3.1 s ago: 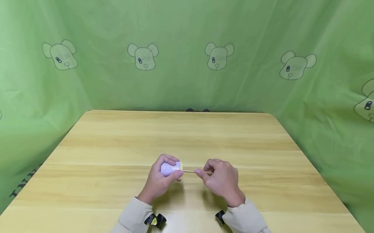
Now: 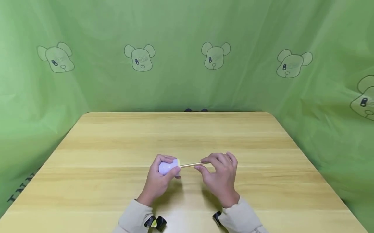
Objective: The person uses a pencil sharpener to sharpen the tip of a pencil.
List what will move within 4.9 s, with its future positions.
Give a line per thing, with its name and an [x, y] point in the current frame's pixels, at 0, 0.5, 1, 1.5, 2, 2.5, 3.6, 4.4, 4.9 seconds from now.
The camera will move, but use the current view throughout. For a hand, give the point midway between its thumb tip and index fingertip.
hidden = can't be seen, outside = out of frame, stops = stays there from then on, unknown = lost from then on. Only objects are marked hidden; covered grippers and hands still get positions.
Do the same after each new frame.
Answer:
yellow and black pencil: [205, 163] [204, 168] [205, 164] [204, 165] [203, 170] [205, 166] [203, 165] [207, 173] [204, 162]
right hand: [207, 164] [205, 168] [208, 165] [207, 166] [207, 171] [207, 168] [205, 167] [206, 174] [207, 162]

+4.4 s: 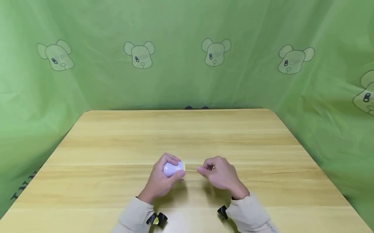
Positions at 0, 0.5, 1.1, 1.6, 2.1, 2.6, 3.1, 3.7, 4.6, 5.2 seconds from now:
yellow and black pencil: [208, 170] [205, 159] [205, 162] [209, 164] [206, 158] [204, 163] [205, 159] [205, 164] [204, 162] [206, 169]
left hand: [189, 167] [186, 161] [185, 158] [190, 169] [189, 163] [187, 166] [187, 163] [187, 165] [185, 162] [189, 166]
right hand: [207, 171] [208, 158] [205, 162] [208, 166] [209, 159] [204, 163] [206, 160] [202, 165] [204, 163] [204, 166]

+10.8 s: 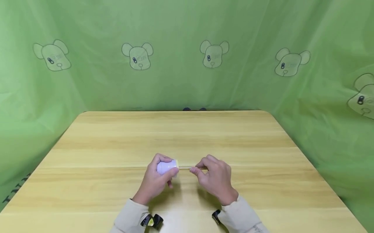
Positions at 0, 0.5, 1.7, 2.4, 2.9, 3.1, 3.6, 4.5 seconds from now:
yellow and black pencil: [203, 168] [204, 163] [207, 172] [207, 163] [206, 167] [206, 169] [208, 162] [207, 169]
left hand: [185, 165] [183, 164] [187, 172] [186, 166] stops

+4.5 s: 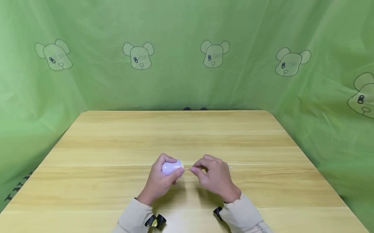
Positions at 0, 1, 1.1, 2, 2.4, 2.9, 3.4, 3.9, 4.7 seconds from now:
left hand: [189, 166] [186, 164] [187, 165] [185, 160] [185, 161] [190, 167] [185, 159] [184, 158] [187, 164]

